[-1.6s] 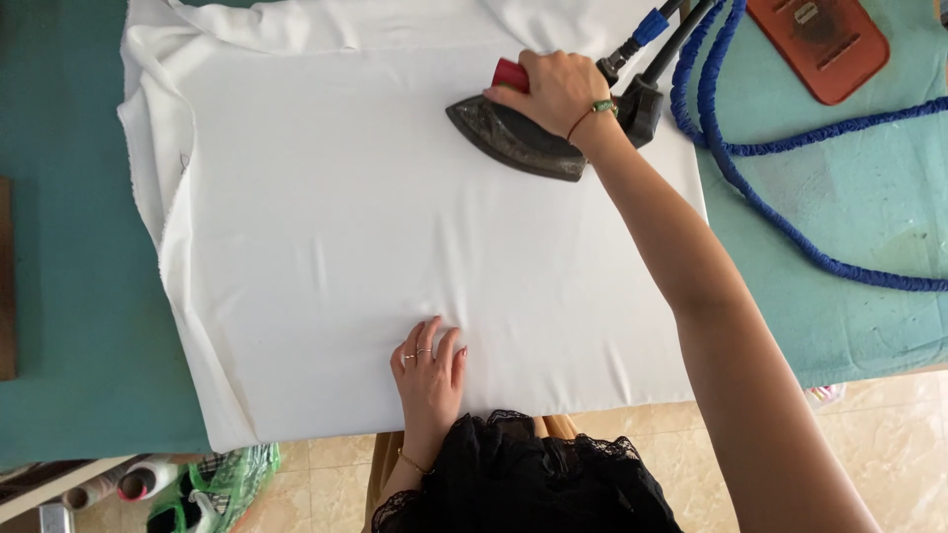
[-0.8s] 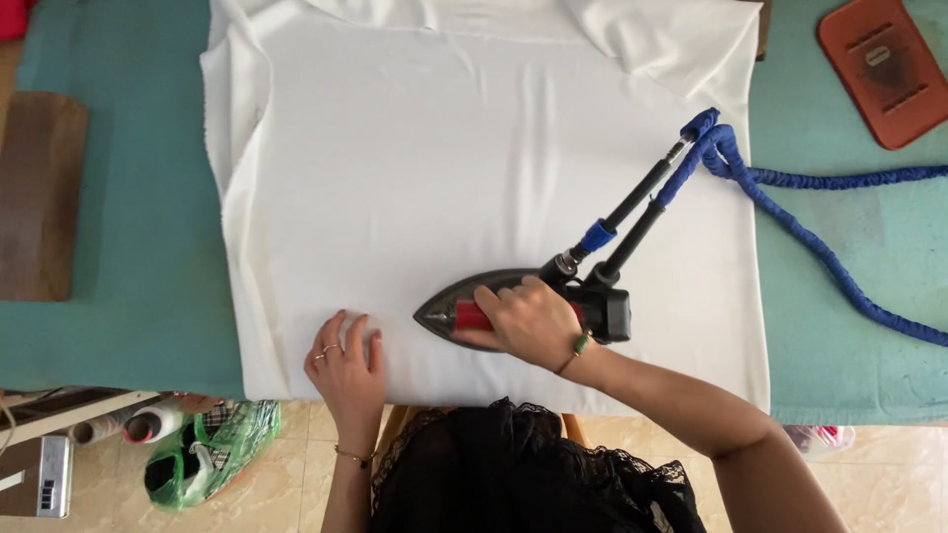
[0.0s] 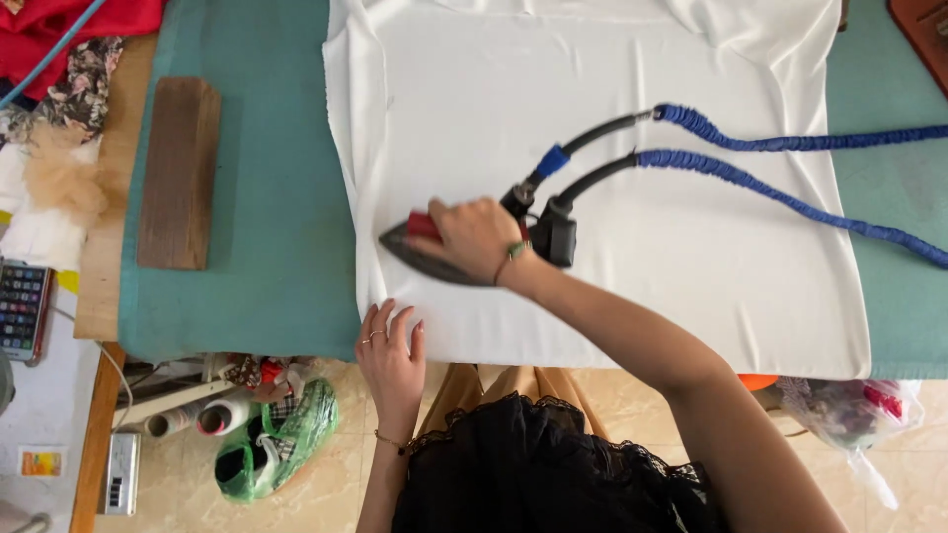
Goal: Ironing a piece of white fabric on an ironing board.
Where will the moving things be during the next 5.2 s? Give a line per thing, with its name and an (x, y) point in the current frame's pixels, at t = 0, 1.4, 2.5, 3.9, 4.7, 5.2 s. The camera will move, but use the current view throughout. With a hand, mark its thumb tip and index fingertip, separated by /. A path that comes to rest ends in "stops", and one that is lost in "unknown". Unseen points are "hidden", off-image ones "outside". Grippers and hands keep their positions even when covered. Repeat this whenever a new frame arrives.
black steam iron with red handle: (474, 244) (677, 170) (743, 186) outside outside outside
white fabric: (592, 178) (592, 178) (592, 178) (592, 178) (552, 198) (523, 201)
left hand: (420, 327)/(407, 312) (574, 341)/(570, 311) (627, 326)/(608, 288) (556, 312)/(539, 288) (419, 378)/(372, 358) (420, 388)/(409, 381)
right hand: (408, 244)/(447, 221) (644, 126)/(680, 133) (715, 163)/(748, 150) (916, 260)/outside (745, 394)/(786, 376) (705, 399)/(700, 395)

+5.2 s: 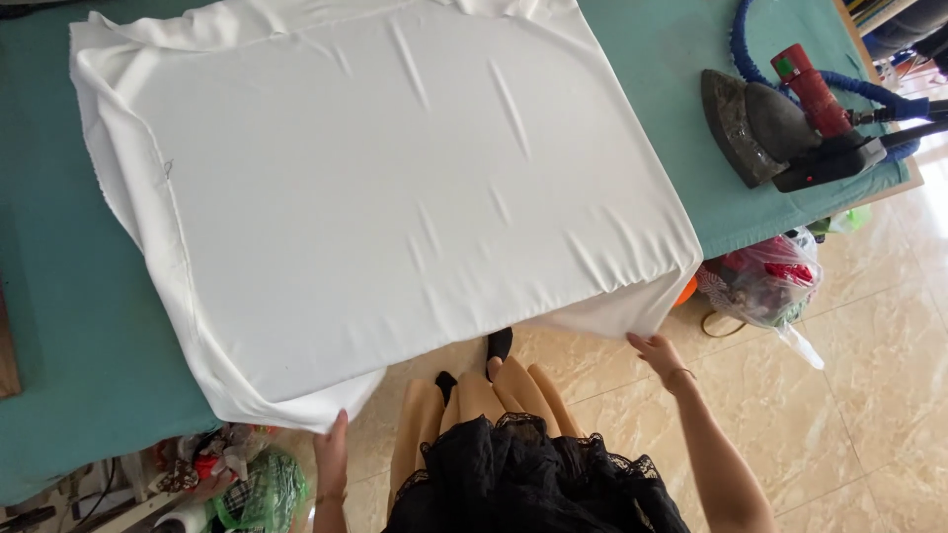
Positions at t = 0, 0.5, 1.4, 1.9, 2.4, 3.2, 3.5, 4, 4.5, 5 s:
white fabric: (378, 200) (407, 231) (404, 209) (413, 238) (409, 214) (402, 208) (409, 205) (402, 208) (412, 201) (416, 197)
left hand: (341, 415)/(336, 412) (169, 372)/(190, 359) (209, 366)/(202, 366) (168, 384)/(165, 375) (269, 274)/(206, 262) (279, 277)/(233, 268) (277, 276)/(230, 266) (270, 282)/(226, 271) (272, 276)/(229, 265) (287, 281)/(245, 269)
right hand: (629, 333)/(629, 331) (764, 156)/(751, 154) (682, 212)/(685, 201) (743, 201)/(743, 196) (629, 148)/(653, 112) (569, 10)/outside (503, 94)/(497, 74) (560, 3)/outside (414, 108)/(404, 86) (581, 97)/(599, 54)

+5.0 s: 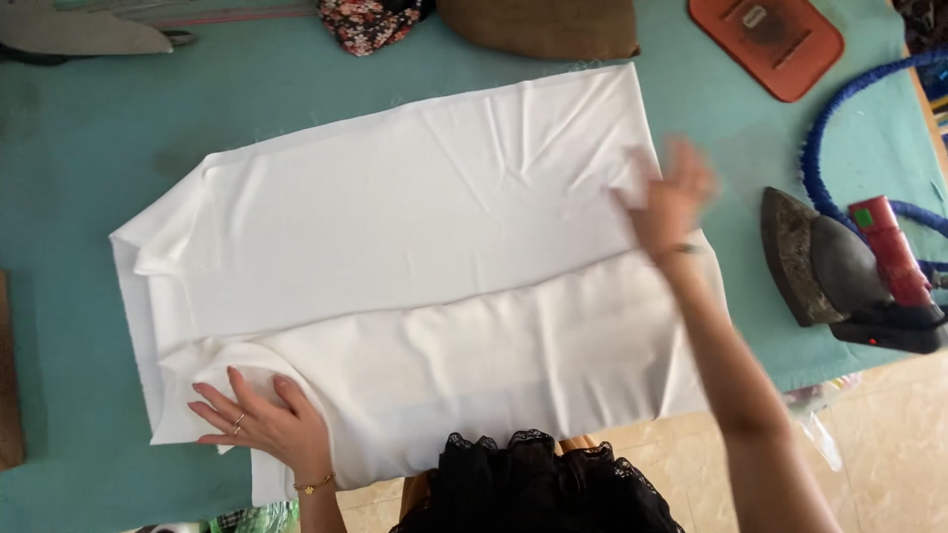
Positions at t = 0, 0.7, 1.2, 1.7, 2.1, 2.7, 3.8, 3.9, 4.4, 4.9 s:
black steam iron with red handle: (844, 271) (815, 272) (590, 232) (584, 156) (598, 217) (586, 113) (454, 214) (443, 227) (360, 284) (310, 220)
white fabric: (422, 289) (432, 305) stops
left hand: (278, 380)/(234, 369) (318, 373)/(276, 357) (312, 380)/(274, 365) (316, 381)/(280, 365) (316, 380)/(280, 364) (310, 378)/(275, 368) (328, 382)/(289, 360) (325, 382)/(290, 360) (322, 382)/(295, 358) (327, 384)/(300, 361)
right hand: (611, 196)/(637, 154) (810, 237)/(852, 238) (552, 227)/(586, 201) (539, 135)/(585, 120) (553, 218)/(597, 192) (541, 96)/(588, 72) (401, 207)/(455, 192) (389, 227)/(441, 205) (302, 293)/(353, 265) (234, 206)/(296, 191)

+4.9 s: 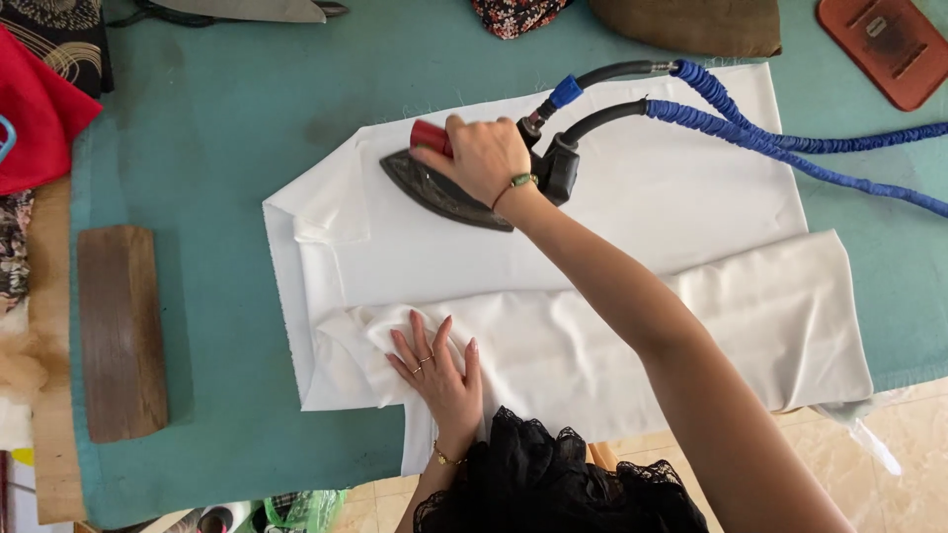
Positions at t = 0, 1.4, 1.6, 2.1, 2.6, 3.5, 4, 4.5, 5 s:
black steam iron with red handle: (474, 178) (622, 149) (639, 119) (670, 149) (729, 116) (752, 153) (692, 230) (545, 196) (535, 227)
left hand: (474, 342)/(447, 318) (471, 342)/(444, 320) (472, 340)/(447, 318) (460, 342)/(434, 324) (471, 341)/(441, 324) (469, 337)/(442, 320) (473, 336)/(442, 322) (442, 318)/(425, 302) (293, 204)/(264, 175)
right hand: (413, 158)/(463, 149) (579, 118)/(623, 120) (593, 83)/(640, 83) (627, 126)/(665, 121) (687, 89)/(726, 84) (707, 143)/(749, 130) (650, 258)/(672, 218) (486, 194)/(533, 178) (489, 248)/(527, 217)

